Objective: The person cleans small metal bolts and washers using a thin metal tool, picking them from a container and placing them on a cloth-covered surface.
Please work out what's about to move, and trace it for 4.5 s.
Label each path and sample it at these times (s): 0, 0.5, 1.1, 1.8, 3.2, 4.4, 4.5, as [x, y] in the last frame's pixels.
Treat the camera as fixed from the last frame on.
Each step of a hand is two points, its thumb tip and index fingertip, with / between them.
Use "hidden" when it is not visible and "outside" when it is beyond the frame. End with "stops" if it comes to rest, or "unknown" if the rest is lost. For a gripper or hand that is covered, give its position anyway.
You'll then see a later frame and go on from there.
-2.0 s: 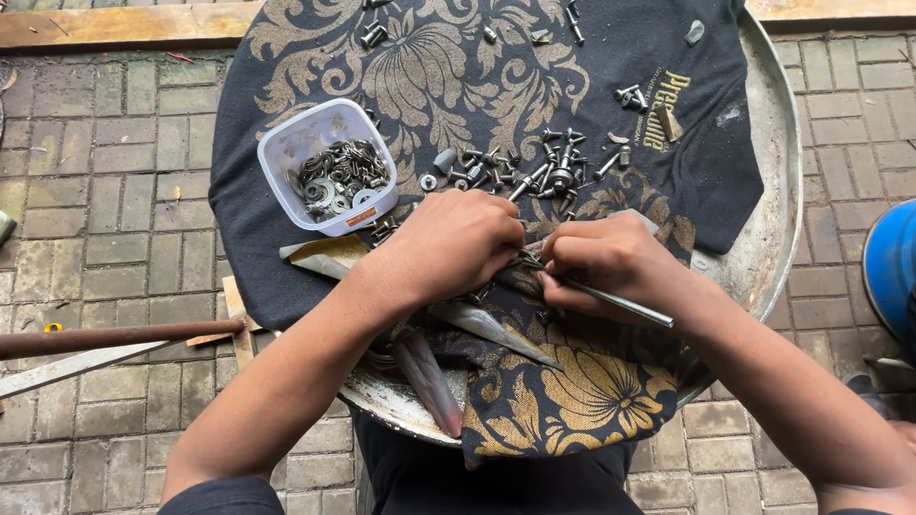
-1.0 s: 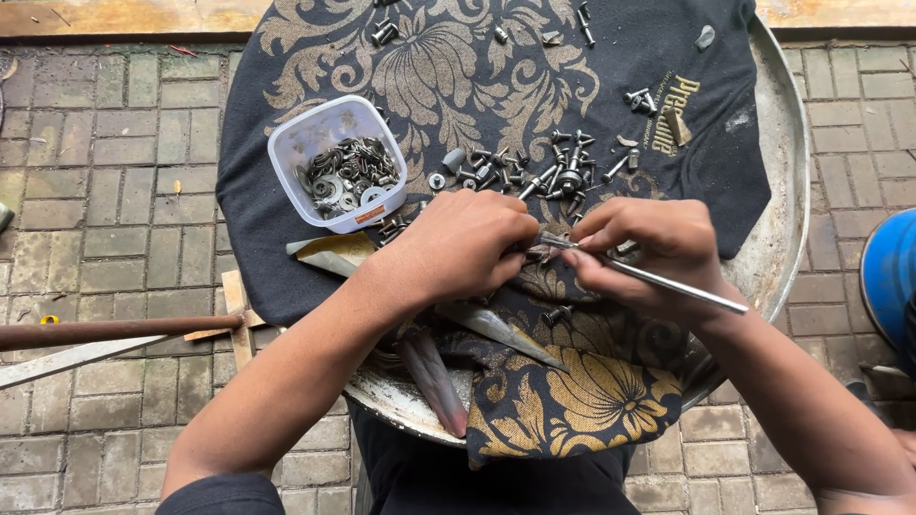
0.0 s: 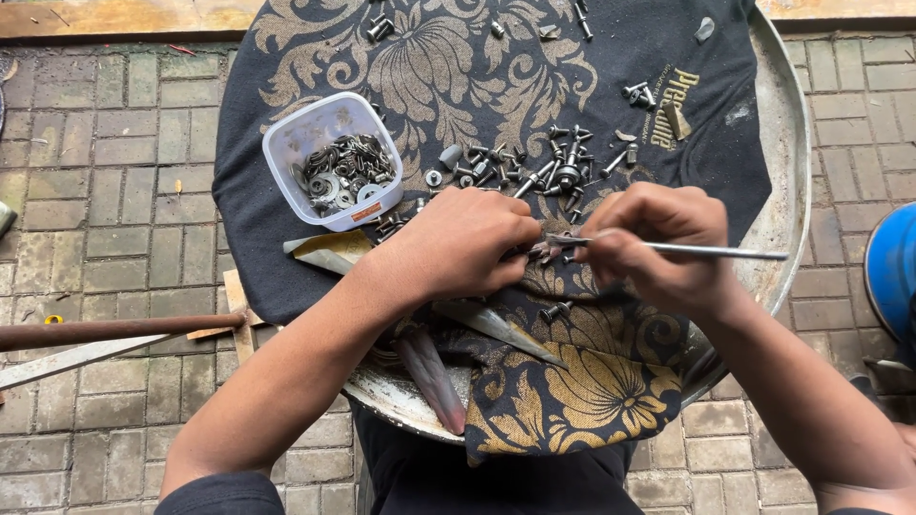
thin metal rod tool: [670, 249] [630, 268] [612, 286] [652, 266] [630, 260] [625, 258] [617, 278]
small dark metal bolt: [538, 248] hidden hidden hidden [513, 246] stops
left hand: [516, 256]/[519, 249] [519, 249]/[521, 249] [519, 247]/[521, 251] [524, 246]/[522, 241] [529, 250]/[528, 246] stops
right hand: [588, 236]/[603, 255] [549, 261]/[571, 258] [538, 273]/[563, 275] [574, 270]/[578, 255] [570, 250]/[636, 256] [569, 246]/[623, 266] [563, 258]/[613, 276]

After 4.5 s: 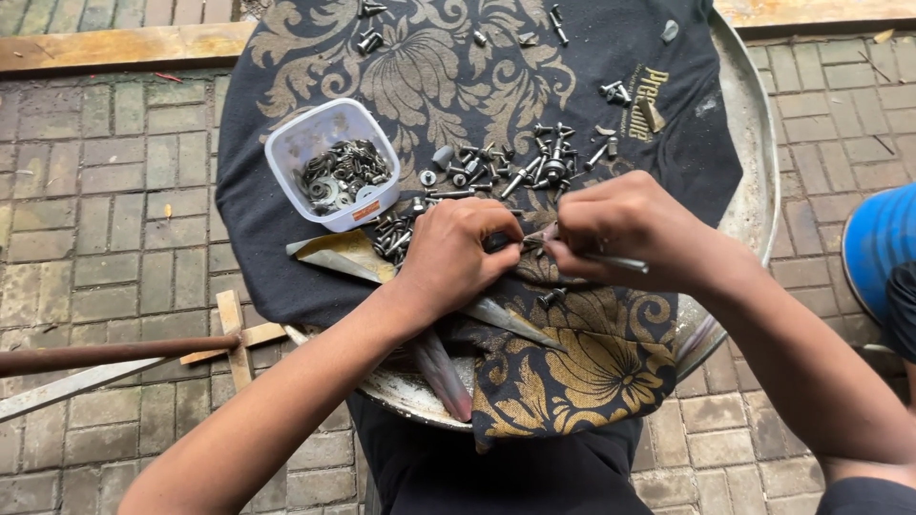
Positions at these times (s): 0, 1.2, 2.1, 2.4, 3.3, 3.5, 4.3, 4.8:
thin metal rod tool: [598, 259] [596, 254] [596, 245] [591, 249] [600, 271] [611, 290] [612, 241] [618, 249]
left hand: [523, 244]/[514, 243] [514, 249]/[513, 203] [510, 253]/[517, 207] [512, 253]/[517, 209] [511, 244]/[559, 191] stops
right hand: [548, 245]/[595, 258] [549, 251]/[599, 257] [565, 210]/[608, 247] [554, 216]/[599, 254] [559, 246]/[592, 277] [556, 257]/[588, 281] [564, 239]/[581, 237] [569, 251]/[592, 251]

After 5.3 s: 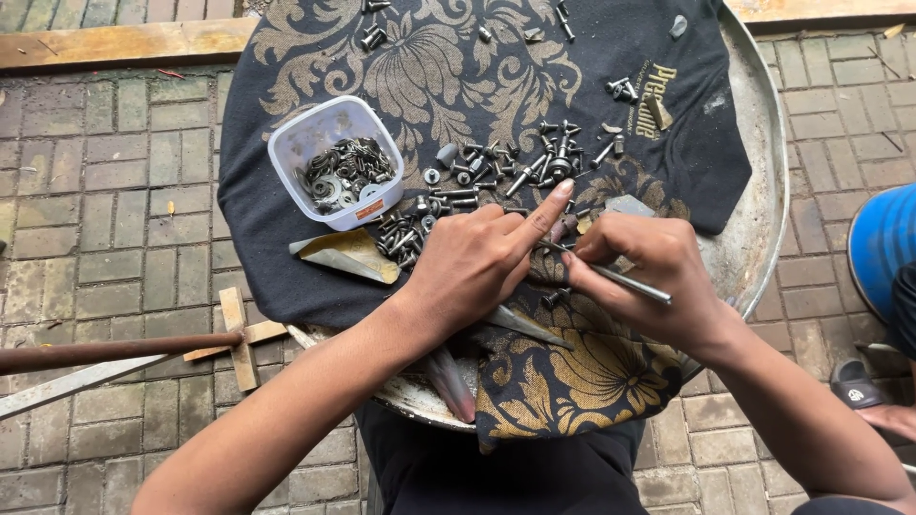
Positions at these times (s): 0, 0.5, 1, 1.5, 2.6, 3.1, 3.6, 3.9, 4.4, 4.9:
thin metal rod tool: [607, 273] [608, 280] [611, 277] [610, 273] [604, 279] [601, 268] [601, 259] [598, 262] [599, 256] [605, 258]
right hand: [566, 258]/[590, 266] [566, 260]/[595, 272] [570, 260]/[607, 268] [569, 253]/[610, 267] [557, 262]/[584, 279] [553, 250]/[584, 268] [553, 243]/[587, 262] [551, 250]/[583, 266] [551, 245]/[585, 257] [551, 246]/[584, 259]

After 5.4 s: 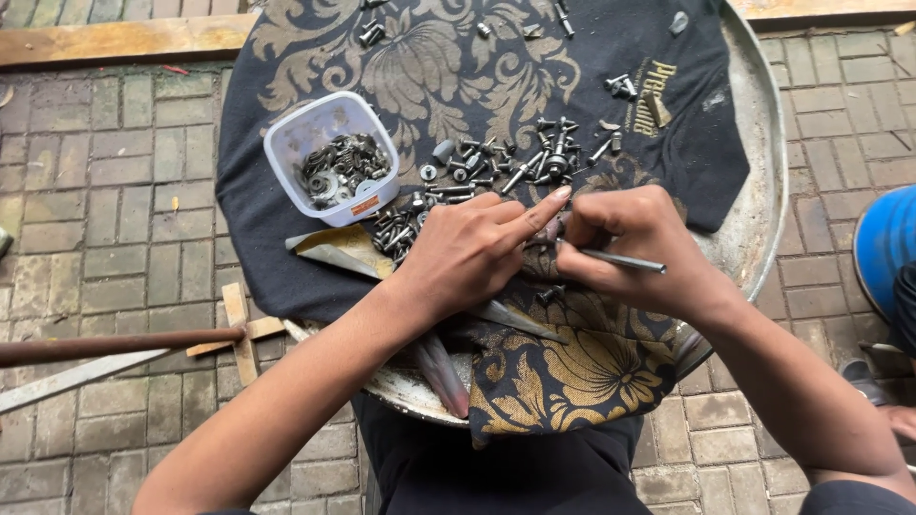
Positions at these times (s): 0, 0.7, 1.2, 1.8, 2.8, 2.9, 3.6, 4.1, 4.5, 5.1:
left hand: [510, 241]/[567, 190] [510, 243]/[572, 190] [512, 241]/[565, 186] [512, 243]/[553, 180] [512, 241]/[545, 171] [512, 241]/[545, 171] [510, 238]/[557, 177] [508, 236]/[558, 179] [509, 233]/[558, 180] [509, 232]/[560, 187]
right hand: [553, 247]/[586, 258] [564, 224]/[593, 241] [560, 237]/[589, 255] [553, 241]/[576, 262] [555, 243]/[586, 257] [556, 239]/[588, 255] [555, 242]/[584, 255] [558, 245]/[589, 256] [554, 246]/[588, 259] [561, 235]/[591, 252]

